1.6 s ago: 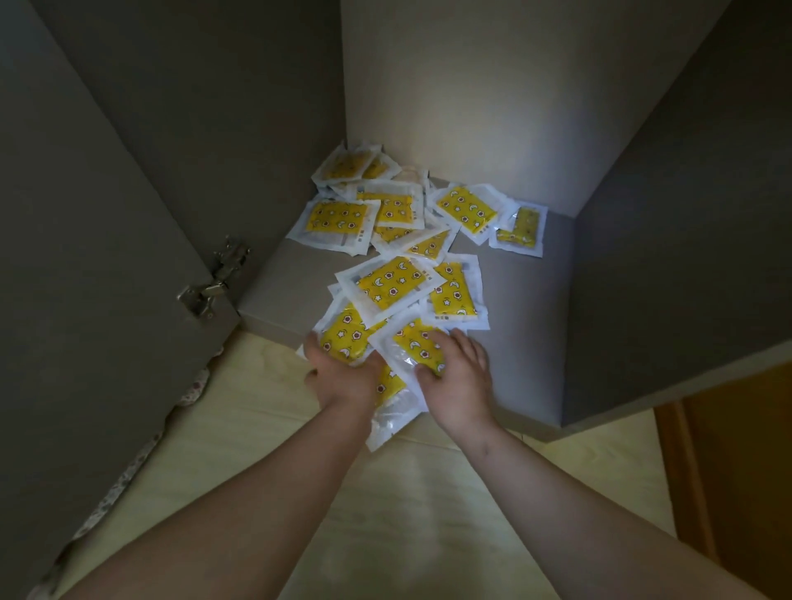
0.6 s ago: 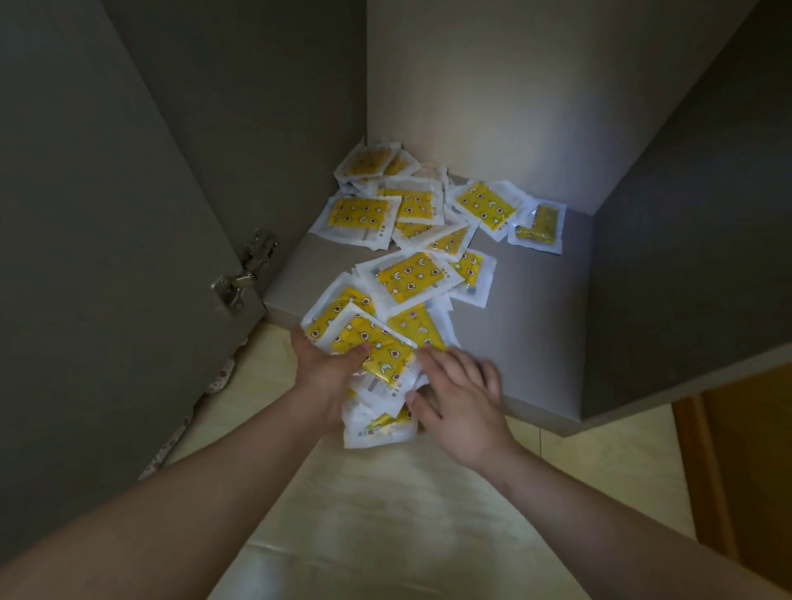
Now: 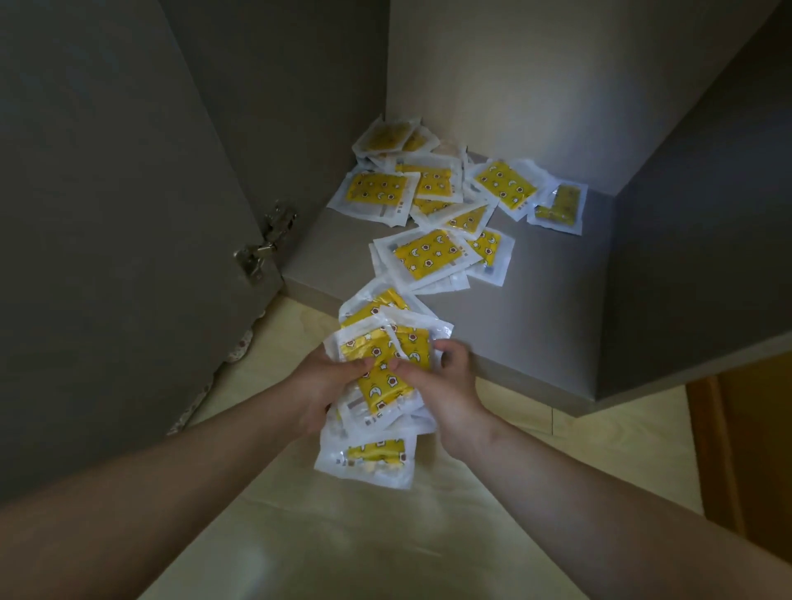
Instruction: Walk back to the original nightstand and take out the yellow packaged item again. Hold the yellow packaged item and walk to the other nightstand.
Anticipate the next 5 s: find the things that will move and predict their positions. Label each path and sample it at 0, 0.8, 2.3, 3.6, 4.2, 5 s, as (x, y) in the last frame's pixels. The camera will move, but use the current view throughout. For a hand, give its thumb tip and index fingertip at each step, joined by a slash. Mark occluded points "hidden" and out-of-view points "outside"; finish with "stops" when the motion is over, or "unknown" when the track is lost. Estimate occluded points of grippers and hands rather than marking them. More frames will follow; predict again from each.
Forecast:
bunch of yellow packets: (384, 377) (362, 401) hidden hidden hidden hidden
left hand: (377, 362)/(379, 350) (356, 373)/(359, 366) unknown
right hand: (377, 358)/(421, 339) (368, 384)/(367, 371) unknown

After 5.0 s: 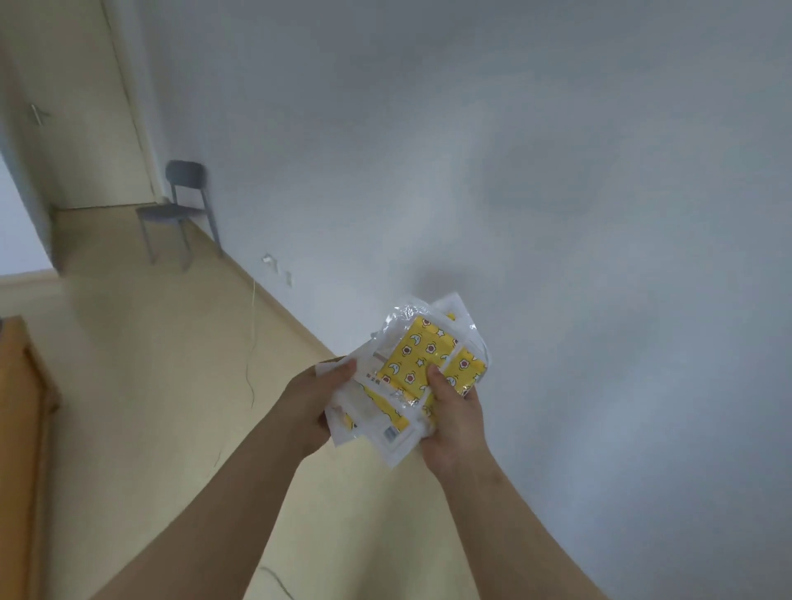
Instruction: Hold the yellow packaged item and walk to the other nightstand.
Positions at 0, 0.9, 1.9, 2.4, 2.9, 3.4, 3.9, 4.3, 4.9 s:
bunch of yellow packets: (408, 374) (271, 221) (170, 182) (104, 173) (0, 171) outside outside outside outside
left hand: (355, 360)/(365, 358) (243, 211)/(251, 209) (144, 181)/(148, 178) (78, 174)/(76, 174) outside outside outside outside outside
right hand: (418, 363)/(422, 348) (277, 215)/(277, 210) (171, 176)/(170, 172) (105, 165)/(103, 163) (0, 162)/outside outside outside outside outside

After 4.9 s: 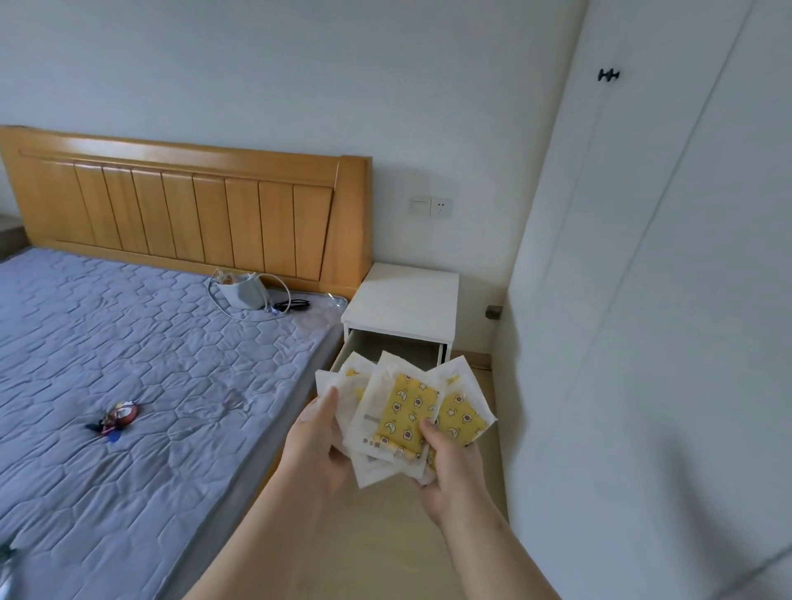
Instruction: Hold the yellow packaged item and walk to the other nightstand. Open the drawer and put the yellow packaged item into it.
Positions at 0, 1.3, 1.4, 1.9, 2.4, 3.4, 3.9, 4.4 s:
bunch of yellow packets: (402, 416) (411, 266) (411, 267) (401, 257) (399, 265) (405, 286) (400, 341) (403, 368)
left hand: (337, 386)/(348, 386) (402, 269)/(400, 271) (401, 271)/(399, 270) (386, 263)/(384, 264) (397, 261)/(396, 263) (400, 288)/(402, 287) (395, 337)/(400, 337) (394, 367)/(391, 369)
right hand: (414, 420)/(424, 406) (413, 270)/(416, 267) (418, 268)/(419, 267) (412, 257)/(413, 257) (400, 272)/(408, 277) (410, 289)/(414, 291) (403, 342)/(406, 344) (405, 369)/(409, 370)

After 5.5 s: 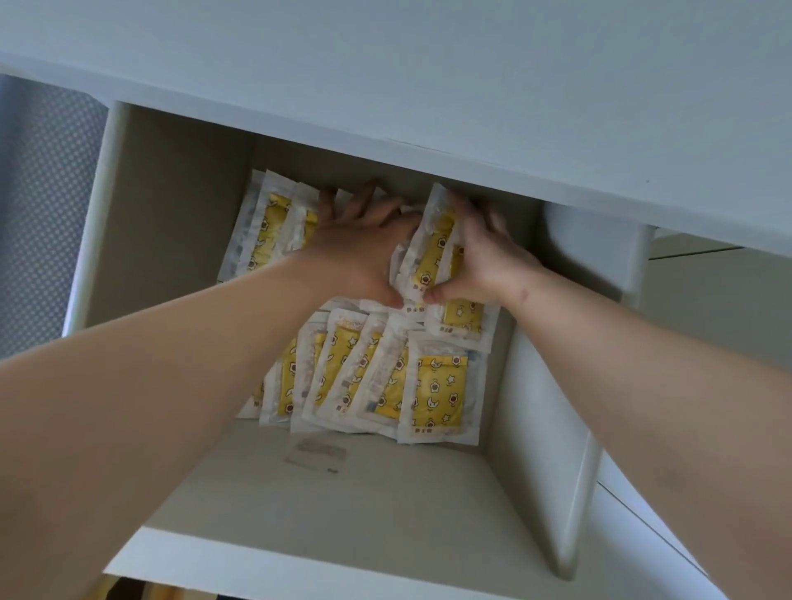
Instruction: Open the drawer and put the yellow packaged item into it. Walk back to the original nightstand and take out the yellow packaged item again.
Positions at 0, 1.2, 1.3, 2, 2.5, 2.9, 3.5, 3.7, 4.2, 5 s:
left hand: (405, 302)/(423, 203) (403, 290)/(392, 194) (399, 282)/(390, 190) unknown
right hand: (421, 300)/(448, 191) (421, 289)/(450, 207) (415, 271)/(453, 196) unknown

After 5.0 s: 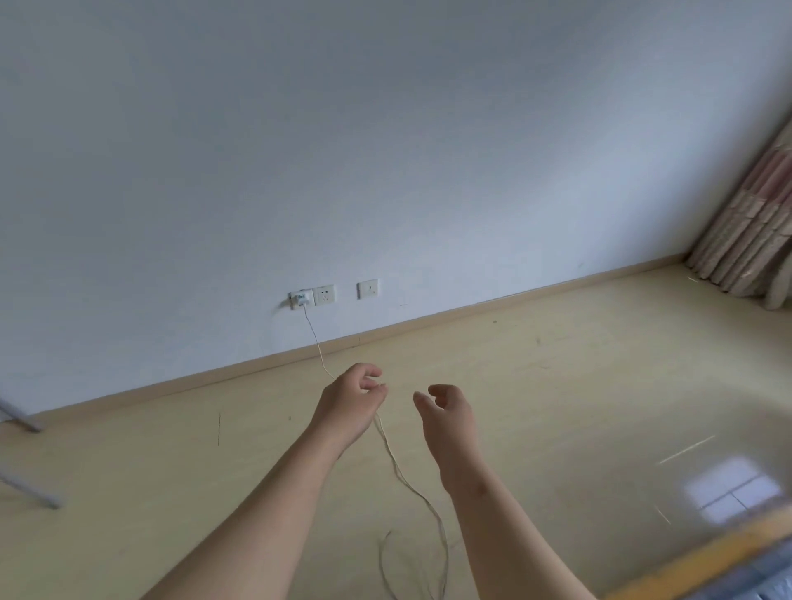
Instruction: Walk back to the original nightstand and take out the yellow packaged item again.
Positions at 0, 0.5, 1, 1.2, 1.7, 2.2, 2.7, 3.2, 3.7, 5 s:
left hand: (384, 373)/(384, 362) (456, 235)/(456, 233) (559, 194)/(561, 195) (589, 173)/(592, 174) (676, 172)/(680, 174) outside outside outside outside unknown
right hand: (418, 385)/(425, 379) (475, 239)/(479, 243) (569, 205)/(574, 211) (598, 181)/(603, 187) (684, 179)/(688, 186) outside outside outside outside unknown

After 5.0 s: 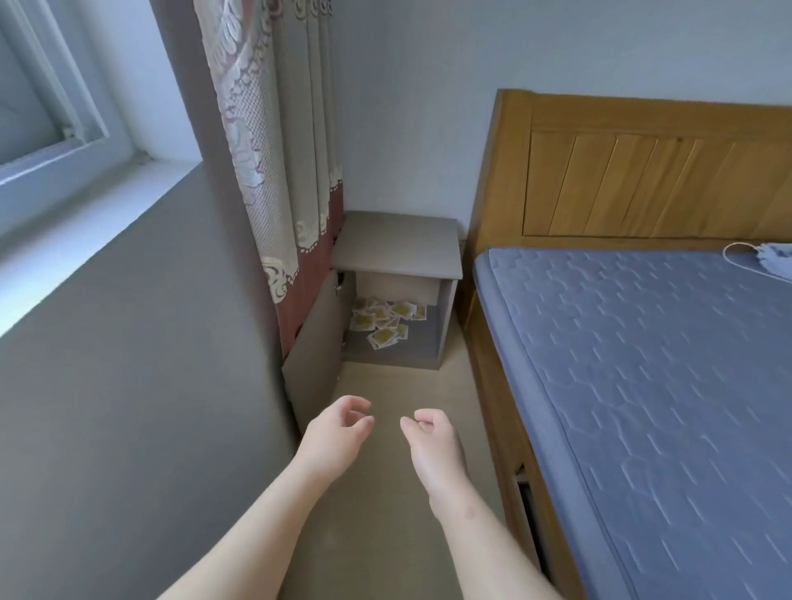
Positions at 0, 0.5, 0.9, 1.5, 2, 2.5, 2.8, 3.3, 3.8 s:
stack of yellow packets: (384, 336) (384, 336) (384, 336) (384, 336) (384, 336) (383, 336) (383, 343) (382, 351) (380, 359)
left hand: (368, 404)/(372, 395) (403, 281)/(404, 279) (395, 268)/(395, 267) (382, 324)/(381, 323) (379, 344)/(374, 334) (380, 341)/(372, 333) (385, 343)/(376, 341) (380, 349)/(367, 352) (377, 355)/(376, 355)
right hand: (407, 408)/(413, 400) (426, 280)/(428, 282) (413, 269)/(416, 273) (397, 329)/(399, 329) (393, 343)/(394, 341) (383, 329)/(385, 320) (385, 339)/(386, 330) (390, 350)/(389, 341) (396, 355)/(394, 335)

